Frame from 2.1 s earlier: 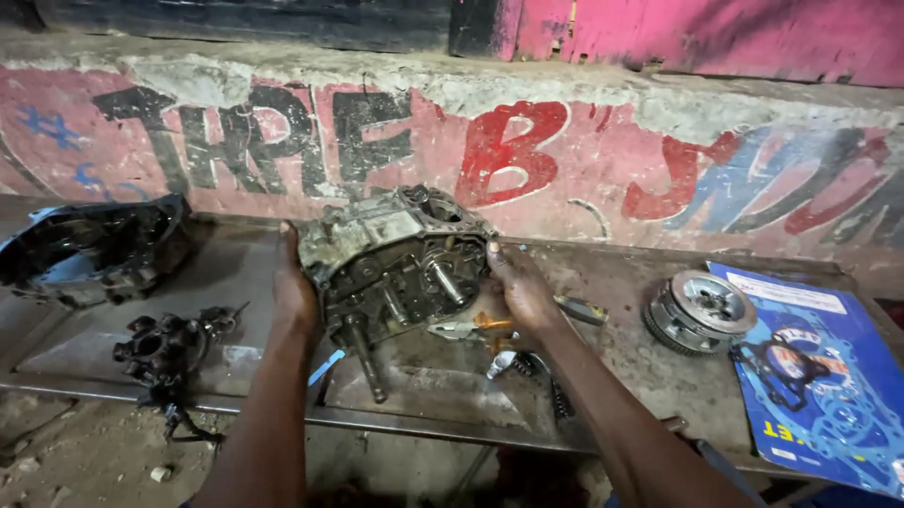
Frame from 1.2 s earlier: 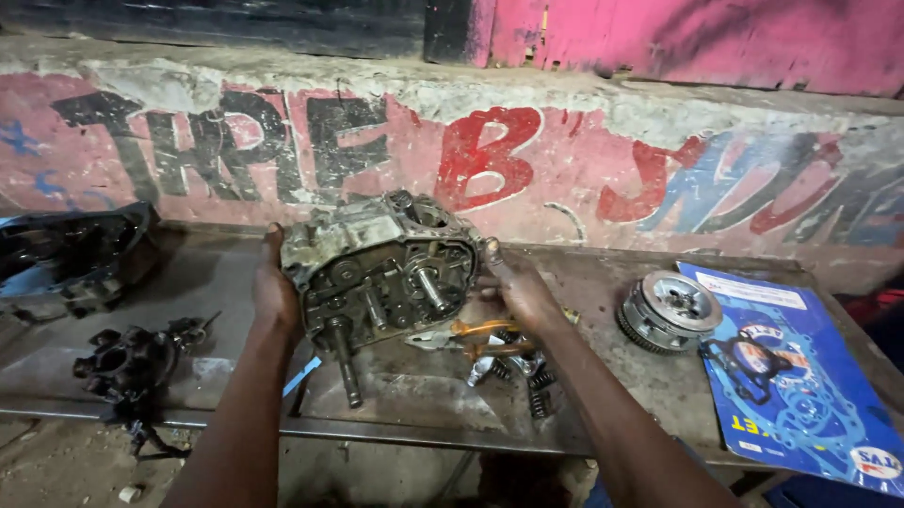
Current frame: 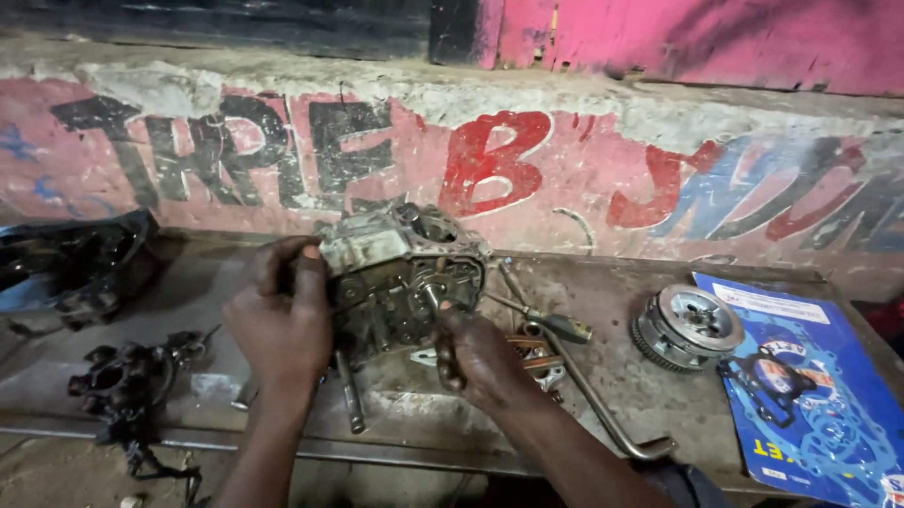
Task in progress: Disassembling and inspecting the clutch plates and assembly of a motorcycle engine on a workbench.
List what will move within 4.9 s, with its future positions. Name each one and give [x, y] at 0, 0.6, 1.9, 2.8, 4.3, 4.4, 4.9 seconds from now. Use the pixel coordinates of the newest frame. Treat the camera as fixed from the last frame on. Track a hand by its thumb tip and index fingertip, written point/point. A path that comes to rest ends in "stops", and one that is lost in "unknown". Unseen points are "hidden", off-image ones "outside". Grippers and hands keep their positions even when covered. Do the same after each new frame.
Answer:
clutch hub with plate stack: [698, 317] [698, 317] [698, 317] [687, 318] [521, 339] stops
left hand: [311, 255]/[320, 248] [414, 289]/[420, 280] [446, 318]/[448, 302] [477, 331]/[487, 321] [521, 359]/[515, 324] [518, 363]/[513, 333] [516, 359]/[509, 336]
right hand: [444, 302]/[432, 338] [445, 313]/[438, 341] [441, 308]/[433, 337] [650, 341]/[687, 275] [550, 341]/[530, 321] [552, 345]/[528, 331] [556, 342]/[544, 346]

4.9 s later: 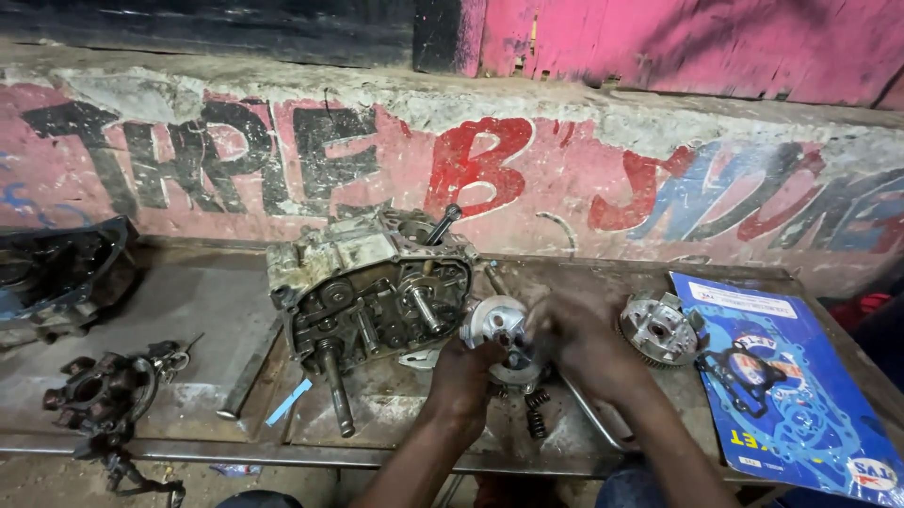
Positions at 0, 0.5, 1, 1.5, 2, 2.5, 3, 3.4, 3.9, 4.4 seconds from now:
clutch hub with plate stack: [503, 340] [499, 345] [500, 344] [502, 341] [506, 336] [516, 343] [507, 327] [509, 328] [519, 323] [583, 289]
clutch pressure plate: [658, 326] [658, 326] [658, 326] [658, 326] [658, 326] [660, 315] [617, 322] [627, 294] [583, 301] hidden
geared clutch basket: [657, 336] [657, 336] [657, 336] [657, 336] [657, 336] [657, 336] [657, 336] [657, 336] [657, 336] [662, 312]
left hand: [504, 356]/[496, 335] [492, 355]/[495, 343] [490, 335]/[498, 332] [484, 314]/[504, 326] [505, 332]/[509, 333] [519, 338]/[505, 304] [512, 318]/[503, 313] [513, 319]/[502, 321] [524, 315]/[496, 307] [587, 279]/[556, 265]
right hand: [542, 339]/[531, 343] [507, 340]/[523, 345] [524, 335]/[505, 319] [504, 339]/[500, 335] [665, 318]/[667, 304] [674, 325]/[662, 320] [619, 317]/[611, 316] [632, 297]/[623, 280] [571, 302]/[564, 295] [670, 288]/[671, 277]

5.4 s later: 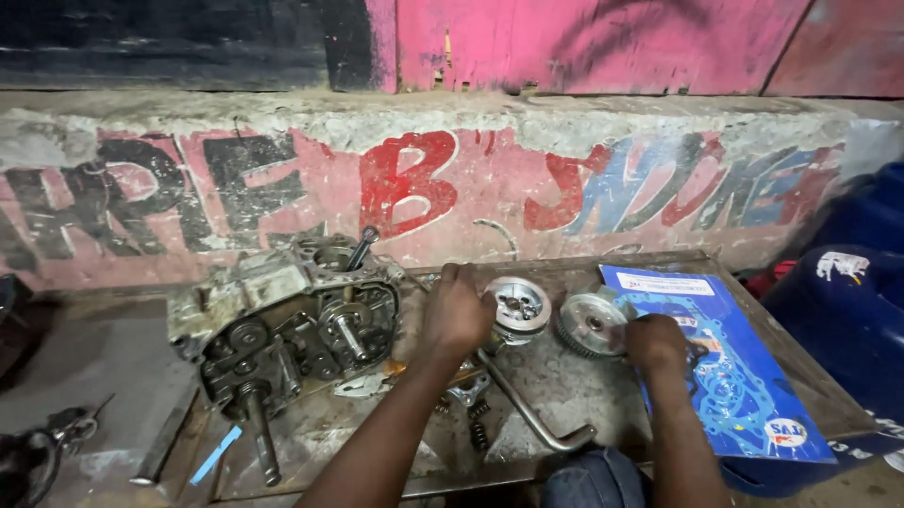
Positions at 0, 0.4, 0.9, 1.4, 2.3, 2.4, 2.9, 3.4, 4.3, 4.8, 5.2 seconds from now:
geared clutch basket: [593, 325] [485, 308] [375, 339] [361, 340] [300, 345] [314, 344] [339, 345] [337, 351] [316, 368] [268, 398] [287, 426]
small metal bushing: hidden hidden hidden hidden [435, 311] [399, 325] [352, 350] [358, 351] [343, 366] [288, 386] hidden
left hand: [489, 297]/[472, 274] [502, 280]/[483, 288] [398, 366]/[389, 339] [410, 372]/[383, 321] [294, 372]/[295, 304] [319, 383]/[303, 309] [354, 380]/[293, 329] [349, 387]/[293, 330] [333, 394]/[320, 335] [267, 420]/[260, 366] [282, 448]/[259, 383]
right hand: [636, 330]/[629, 333] [534, 294]/[523, 286] [397, 346]/[418, 305] [415, 371]/[369, 324] [450, 325]/[440, 301] [402, 355]/[414, 315] [350, 364]/[347, 336] [373, 366]/[366, 357] [368, 366]/[348, 356] [301, 386]/[313, 381] [316, 423]/[335, 371]

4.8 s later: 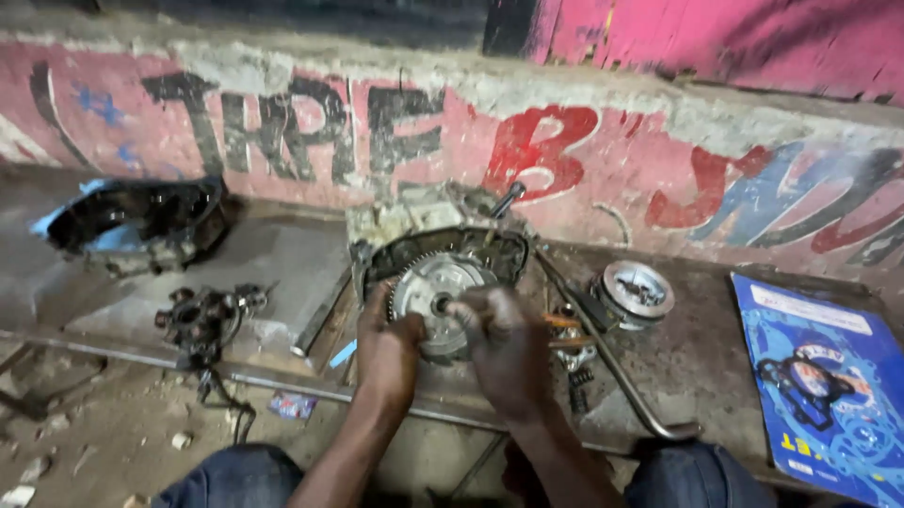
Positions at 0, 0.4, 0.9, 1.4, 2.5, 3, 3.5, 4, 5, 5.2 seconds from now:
geared clutch basket: [441, 303] [440, 331] [456, 339] [451, 319] [448, 312] [443, 295] [437, 292] stops
left hand: [420, 327]/[414, 283] [426, 354]/[406, 299] [449, 360]/[425, 308] [441, 325]/[421, 284] [432, 323]/[419, 285] [422, 310]/[408, 260] [422, 298]/[392, 273] [423, 305]/[382, 291] [316, 258]/[331, 275] [332, 267]/[343, 287]
right hand: [454, 305]/[462, 305] [447, 345]/[466, 306] [463, 347]/[517, 308] [477, 326]/[494, 318] [454, 317]/[485, 314] [448, 326]/[465, 320] [446, 317]/[451, 339] [460, 311]/[462, 315] [451, 350]/[455, 354] [448, 344]/[447, 343]

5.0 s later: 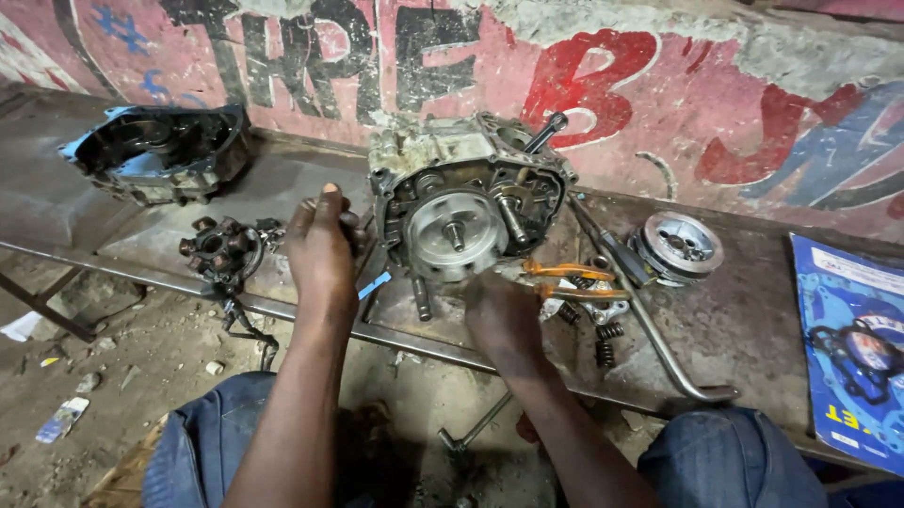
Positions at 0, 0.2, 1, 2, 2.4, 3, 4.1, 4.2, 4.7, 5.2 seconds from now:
left hand: [328, 189]/[344, 208] [345, 201]/[356, 222] stops
right hand: [468, 296]/[471, 300] [465, 288]/[464, 286] [477, 286]/[480, 219] [487, 285]/[499, 223] [473, 300]/[470, 262] [470, 309]/[488, 252] [464, 334]/[467, 270] [458, 329]/[441, 289] [472, 301]/[468, 257] [442, 330]/[426, 297]

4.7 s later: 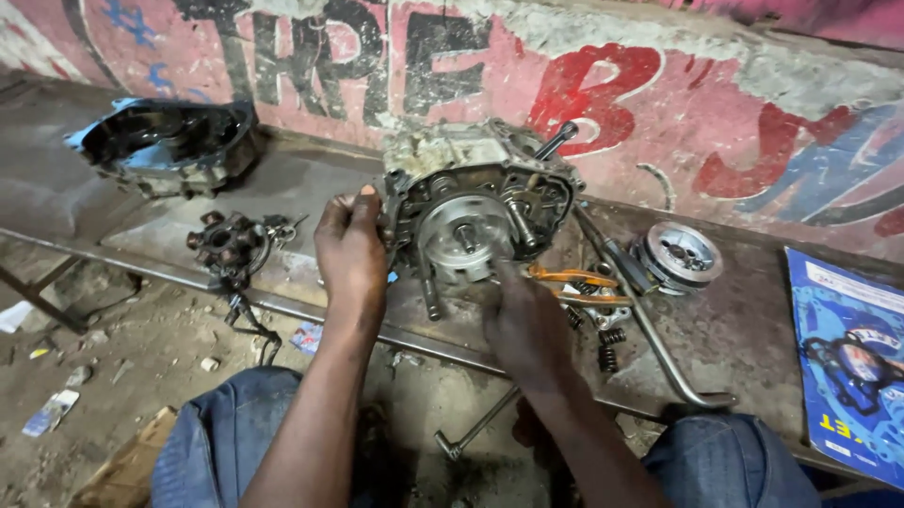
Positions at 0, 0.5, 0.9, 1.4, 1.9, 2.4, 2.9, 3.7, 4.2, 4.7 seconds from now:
geared clutch basket: [466, 236] [466, 235] [466, 234] [467, 236] [469, 237] [464, 237] [468, 240] [479, 232] [494, 242] [493, 236]
left hand: [365, 198]/[373, 215] [366, 196]/[376, 214] [370, 195]/[378, 213] [366, 197]/[373, 213] [365, 195]/[372, 214] [369, 197]/[375, 216] [377, 205]/[385, 223] [463, 232]/[452, 213] [501, 204]/[501, 192] [472, 213]/[482, 196]
right hand: [483, 302]/[481, 258] [456, 329]/[440, 295] [472, 290]/[469, 267] [469, 295]/[474, 263] [476, 294]/[478, 245] [472, 300]/[468, 277] [477, 299]/[463, 264] [510, 230]/[505, 198] [548, 208]/[536, 194] [557, 218]/[538, 206]

